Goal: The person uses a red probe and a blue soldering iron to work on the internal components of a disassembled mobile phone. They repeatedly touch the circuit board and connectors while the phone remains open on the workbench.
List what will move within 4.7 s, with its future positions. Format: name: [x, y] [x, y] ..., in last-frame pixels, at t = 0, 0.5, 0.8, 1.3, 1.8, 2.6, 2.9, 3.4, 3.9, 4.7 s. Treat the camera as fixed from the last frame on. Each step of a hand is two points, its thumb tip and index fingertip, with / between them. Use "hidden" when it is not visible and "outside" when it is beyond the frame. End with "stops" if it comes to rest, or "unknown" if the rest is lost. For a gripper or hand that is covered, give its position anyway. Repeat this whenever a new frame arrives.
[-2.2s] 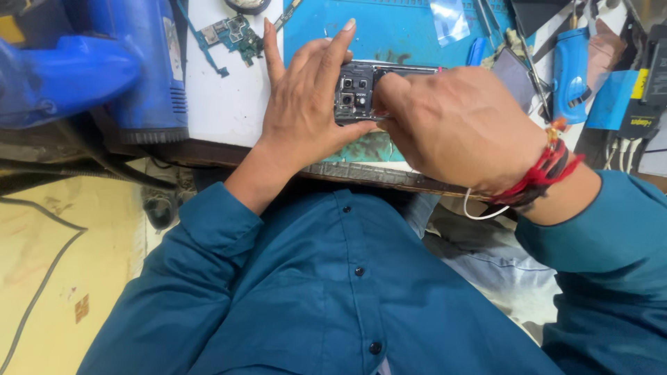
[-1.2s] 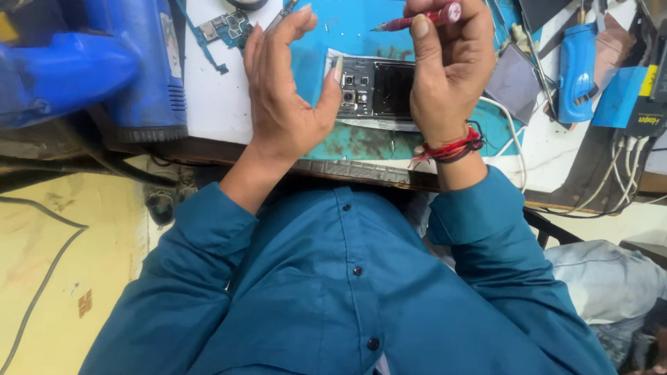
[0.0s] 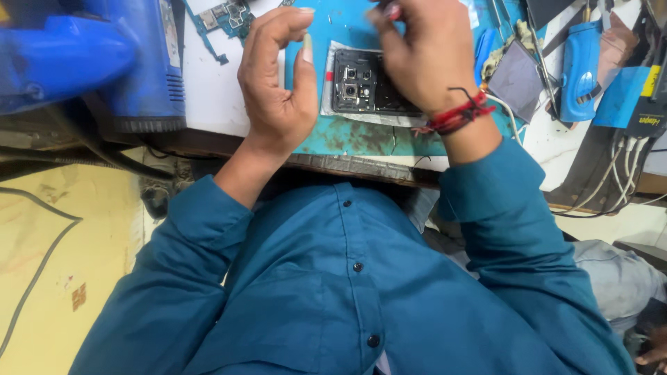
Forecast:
red precision screwdriver probe: [391, 12] outside [341, 20] [309, 57] [351, 10] outside outside outside [359, 23] [437, 4]
left hand: [302, 43]/[306, 10] [272, 28]/outside [274, 32]/outside [267, 46]/[259, 8] [281, 36]/outside [296, 72]/[290, 3] [292, 79]/[285, 14] [314, 51]/[300, 16] [326, 40]/[324, 24] [311, 34]/[308, 24]
right hand: [374, 12]/[377, 2] [349, 1]/outside [350, 34]/[334, 16] [338, 58]/[312, 41] [351, 35]/[335, 23] [355, 14]/outside [339, 13]/outside [346, 4]/outside [359, 27]/[357, 3] outside

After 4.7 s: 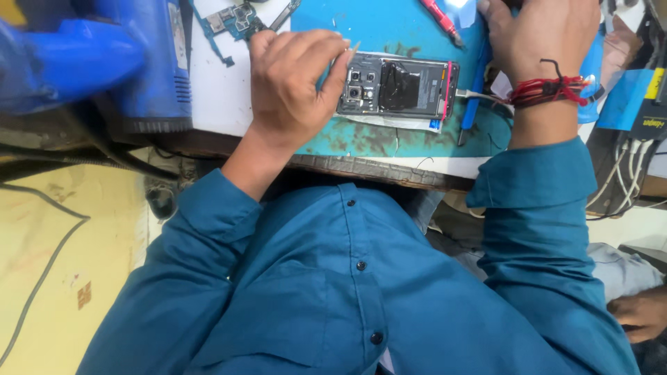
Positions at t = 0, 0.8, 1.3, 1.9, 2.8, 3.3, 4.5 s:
metal tweezers: hidden [458, 69] [443, 74] [444, 69] [434, 51] [431, 51] [429, 41]
left hand: [344, 54]/[342, 48] [354, 68]/[358, 57] [360, 75]/[364, 64] [367, 92]/[357, 53] [367, 103]/[351, 30] [368, 102]/[354, 32] [366, 95]/[358, 25]
right hand: [496, 8]/[508, 1] [412, 68]/[416, 51] [403, 75]/[406, 60] [400, 68]/[401, 60] [385, 58]/[388, 53] [384, 58]/[386, 54] [378, 51]/[382, 48]

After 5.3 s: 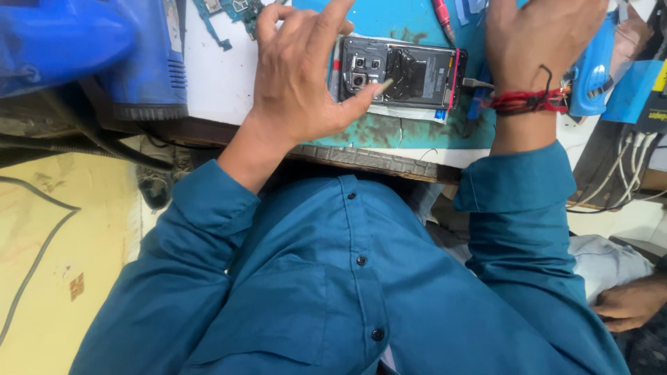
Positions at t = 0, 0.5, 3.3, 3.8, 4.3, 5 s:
blue soldering iron: [597, 65] [597, 65] [597, 65] [597, 65] [597, 65] outside
left hand: [365, 89]/outside [356, 115]/[339, 5] [359, 111]/outside [359, 111]/outside [356, 111]/outside [371, 109]/outside

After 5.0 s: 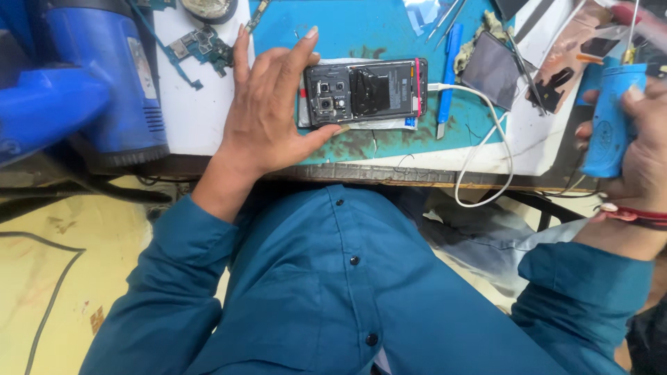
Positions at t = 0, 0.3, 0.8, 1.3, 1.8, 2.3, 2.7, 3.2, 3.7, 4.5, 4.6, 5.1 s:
blue soldering iron: [613, 117] [522, 126] [485, 115] [481, 86] [485, 87] [477, 80] [462, 83] [446, 83] [445, 84] [441, 86] [441, 97] [412, 141]
left hand: [339, 132]/[311, 32] [340, 131]/[308, 35] [342, 131]/[304, 35] [343, 133]/[304, 42] [344, 135]/[304, 42] [344, 137]/[306, 46] [346, 137]/[304, 51] [346, 139]/[305, 49] [345, 140]/[306, 50] [344, 141]/[307, 51] [345, 140]/[306, 52] [353, 141]/[312, 62]
right hand: [630, 97]/[623, 84] [552, 111]/[519, 99] [466, 129]/[487, 98] [471, 106]/[479, 71] [479, 105]/[489, 75] [474, 99]/[480, 63] [459, 99]/[465, 67] [443, 102]/[446, 67] [438, 100]/[447, 68] [435, 106]/[444, 68] [434, 117]/[448, 82] [407, 146]/[425, 119]

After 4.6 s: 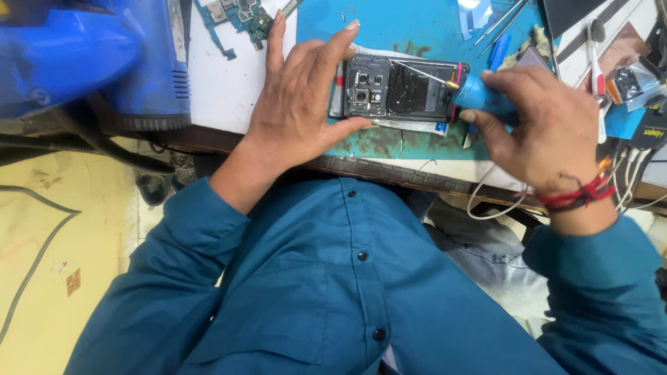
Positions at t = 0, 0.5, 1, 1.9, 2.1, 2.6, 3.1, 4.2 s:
blue soldering iron: [492, 100] [452, 138] [442, 145] [426, 149] [426, 150] [425, 150] [430, 150] [450, 136]
left hand: [368, 128]/[349, 28] [376, 130]/[353, 40] [382, 133]/[354, 49] [384, 137]/[349, 52] [384, 137]/[350, 55] [386, 137]/[352, 58] [384, 135]/[360, 87] [383, 129]/[360, 86]
right hand: [468, 118]/[491, 84] [434, 144]/[458, 119] [426, 150]/[450, 123] [410, 156]/[433, 129] [408, 156]/[432, 129] [408, 156]/[433, 131] [411, 152]/[437, 130] [434, 145]/[457, 116]

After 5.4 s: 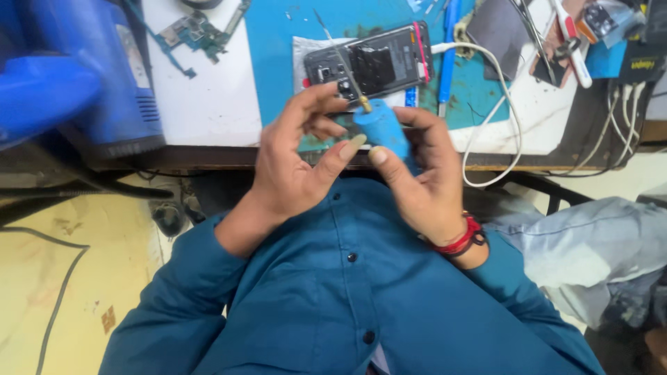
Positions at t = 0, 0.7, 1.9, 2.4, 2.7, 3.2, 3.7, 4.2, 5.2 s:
blue soldering iron: [386, 133] [338, 154] [525, 54] [528, 69] [473, 142] [314, 115] [265, 110] [266, 110] [280, 119]
dirty white power cable: [594, 143] [587, 137] [618, 145] [607, 149] [596, 154] [553, 170] [428, 232] [351, 158] [353, 155]
left hand: [345, 145]/[332, 98] [359, 136]/[360, 121] outside/[564, 14] [581, 19]/[573, 47] [534, 114]/[528, 120] [311, 65]/[326, 69] [228, 60]/[248, 75] [225, 66]/[248, 81] [263, 79]/[267, 84]
right hand: [375, 147]/[392, 109] [570, 146]/[580, 150] [658, 317]/outside unknown

